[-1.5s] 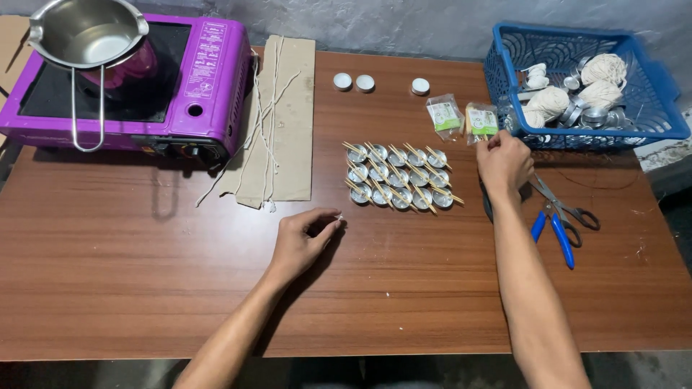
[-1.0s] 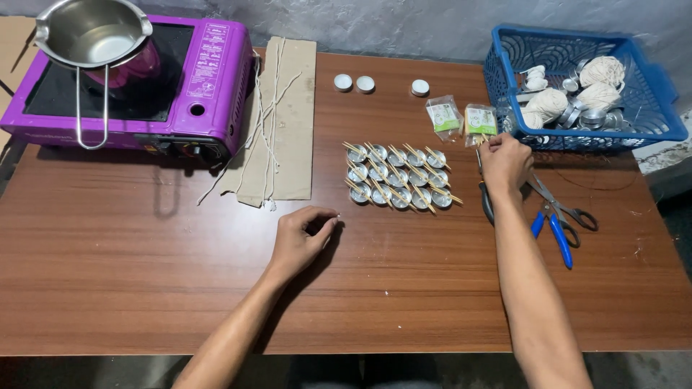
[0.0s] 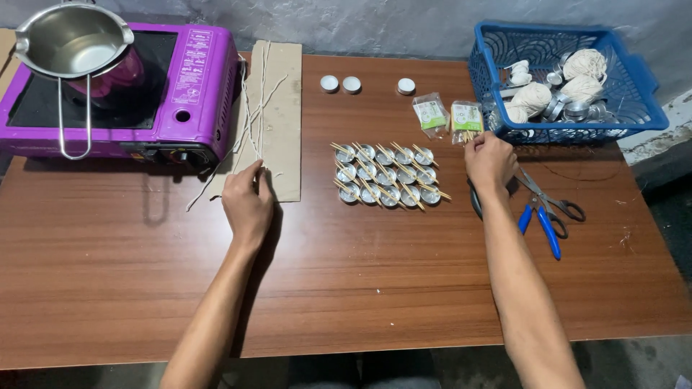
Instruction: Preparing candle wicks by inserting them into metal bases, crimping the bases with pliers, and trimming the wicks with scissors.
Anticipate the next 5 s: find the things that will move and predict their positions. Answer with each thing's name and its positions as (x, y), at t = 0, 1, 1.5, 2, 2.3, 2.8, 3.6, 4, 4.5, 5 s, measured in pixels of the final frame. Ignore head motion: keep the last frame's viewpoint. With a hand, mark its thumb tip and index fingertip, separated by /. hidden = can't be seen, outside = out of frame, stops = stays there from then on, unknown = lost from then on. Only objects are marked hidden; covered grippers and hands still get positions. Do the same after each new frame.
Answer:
short white wick piece: hidden hidden (299, 186) (362, 228) (377, 235) (368, 228) (368, 227) (373, 233) stops
pair of wooden toothpicks: hidden hidden (478, 158) (396, 232) (390, 232) (393, 236) (384, 223) (381, 231) (378, 232) (372, 232)
left hand: (262, 173)/(261, 164) (256, 173)/(257, 174) (299, 190)/(295, 188) (356, 233)/(356, 217) (374, 241)/(376, 226) (365, 232)/(366, 218) (363, 228)/(367, 223) (368, 232)/(371, 227) (371, 233)/(373, 228) (373, 240)/(375, 231)
right hand: (475, 143)/(476, 146) (476, 146)/(479, 147) (489, 173)/(491, 174) (411, 238)/(412, 232) (399, 234)/(399, 228) (407, 240)/(410, 237) (389, 237)/(387, 234) (391, 241)/(386, 240) (387, 239)/(381, 231) (379, 239)/(374, 233)

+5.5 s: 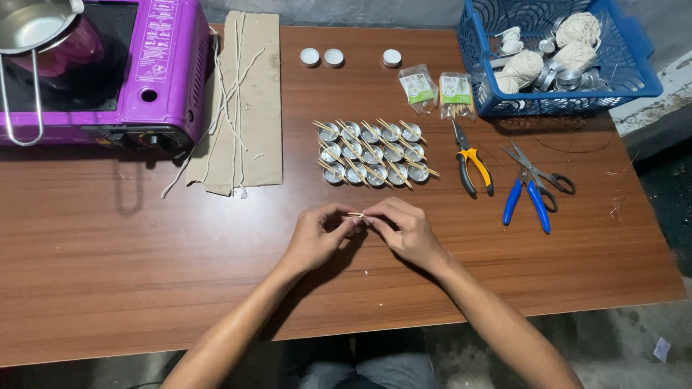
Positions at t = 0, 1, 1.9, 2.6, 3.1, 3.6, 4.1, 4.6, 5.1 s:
left hand: (356, 223)/(361, 215) (357, 233)/(360, 228) (359, 237)/(358, 232) (355, 240)/(357, 233) (355, 236)/(356, 233) (357, 234)/(354, 232) (357, 228)/(353, 234) (356, 233)/(359, 229) (359, 228)/(363, 229)

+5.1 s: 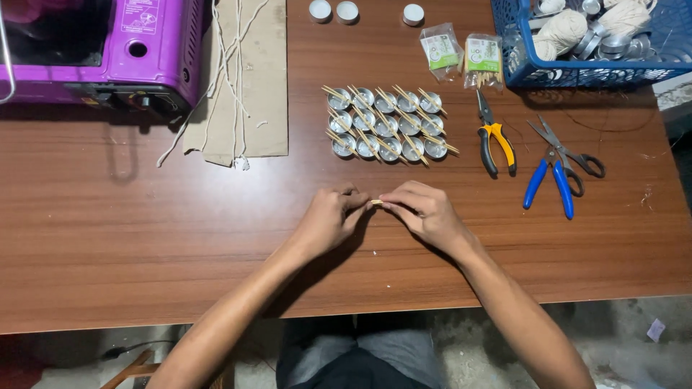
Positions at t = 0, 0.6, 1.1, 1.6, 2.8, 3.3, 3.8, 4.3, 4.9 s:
right hand: (383, 203)/(377, 201) (384, 202)/(381, 202) (385, 204)/(379, 200) (384, 204)/(380, 204) (383, 203)/(376, 197) (519, 146)/(518, 139) (515, 131)/(514, 125) (515, 127)/(518, 122) (520, 120)/(520, 115)

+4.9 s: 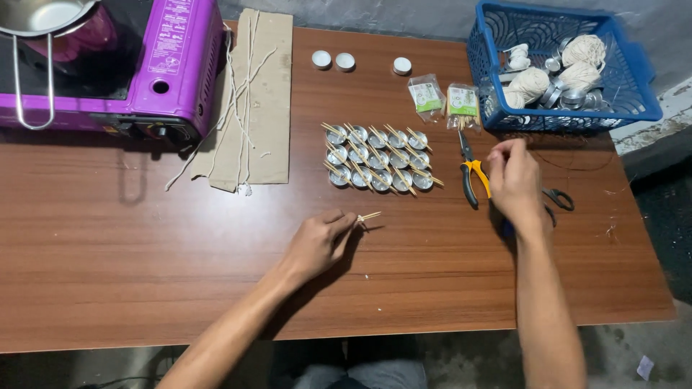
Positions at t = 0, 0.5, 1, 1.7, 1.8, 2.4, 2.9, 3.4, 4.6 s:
short white wick piece: (360, 219) (359, 223) (366, 224) (364, 227) (364, 229) (365, 232) (366, 237) (367, 239) (374, 237)
pair of wooden toothpicks: (368, 217) (366, 220) (368, 223) (366, 227) (366, 228) (367, 232) (369, 236) (371, 238) (376, 237)
left hand: (355, 228)/(358, 230) (355, 227)/(364, 222) (362, 231)/(371, 228) (360, 231)/(369, 230) (358, 233)/(370, 228) (360, 237)/(373, 232) (361, 240)/(374, 236) (363, 242)/(374, 241) (367, 245)/(368, 247)
right hand: (497, 157)/(497, 152) (383, 227)/(381, 207) (377, 225)/(371, 219) (376, 229)/(368, 222) (376, 230)/(368, 224) (377, 233)/(371, 230) (375, 236)/(369, 230) (379, 238)/(371, 234) (380, 236)/(377, 234)

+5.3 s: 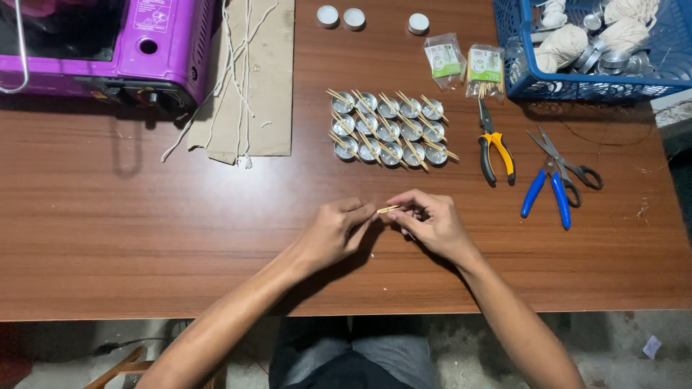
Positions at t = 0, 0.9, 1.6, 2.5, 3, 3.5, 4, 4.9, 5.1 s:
short white wick piece: (379, 211) (379, 214) (380, 232) (381, 236) (381, 235) (380, 235) (380, 239) (376, 218) (378, 220)
pair of wooden toothpicks: (386, 210) (385, 213) (384, 229) (385, 233) (384, 232) (383, 232) (386, 239) (383, 215) (386, 218)
left hand: (376, 220)/(384, 218) (374, 217)/(384, 216) (377, 235)/(392, 233) (377, 241)/(388, 236) (378, 240)/(390, 234) (377, 239)/(390, 238) (371, 242)/(383, 245) (373, 221)/(382, 218) (374, 223)/(389, 224)
right hand: (390, 216)/(388, 204) (389, 220)/(385, 210) (395, 230)/(388, 228) (393, 237)/(386, 234) (393, 233)/(385, 231) (397, 229)/(384, 229) (392, 230)/(394, 230) (386, 226)/(393, 232) (390, 220)/(392, 222)

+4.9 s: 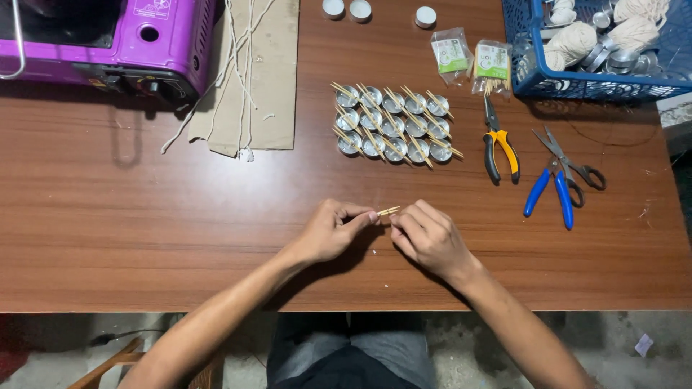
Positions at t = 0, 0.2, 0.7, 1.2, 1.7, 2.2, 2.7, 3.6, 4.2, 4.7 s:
short white wick piece: (379, 214) (382, 217) (380, 232) (377, 214) (370, 204) (372, 199) (367, 197) (365, 190) (362, 186) (362, 185)
pair of wooden toothpicks: (387, 212) (390, 215) (386, 231) (383, 213) (378, 200) (379, 199) (374, 196) (371, 189) (368, 183) (368, 182)
yellow and black needle-nose pliers: (496, 139) (496, 139) (496, 139) (496, 139) (496, 139) (497, 143) (506, 151) (428, 219) (514, 177) (509, 139)
left hand: (376, 218)/(386, 215) (378, 219)/(393, 221) (372, 234)/(381, 232) (373, 213)/(382, 214) (368, 207)/(378, 201) (368, 208)/(378, 205) (364, 207)/(372, 204) (357, 206)/(362, 198) (361, 198)/(364, 197) (357, 195)/(362, 193)
right hand: (389, 223)/(397, 228) (394, 217)/(396, 219) (392, 223)/(394, 224) (390, 227)/(392, 223) (394, 220)/(400, 209) (479, 164)/(505, 163) (502, 161)/(512, 164) (424, 232)/(434, 227) (509, 188)/(516, 198) (494, 153)/(502, 153)

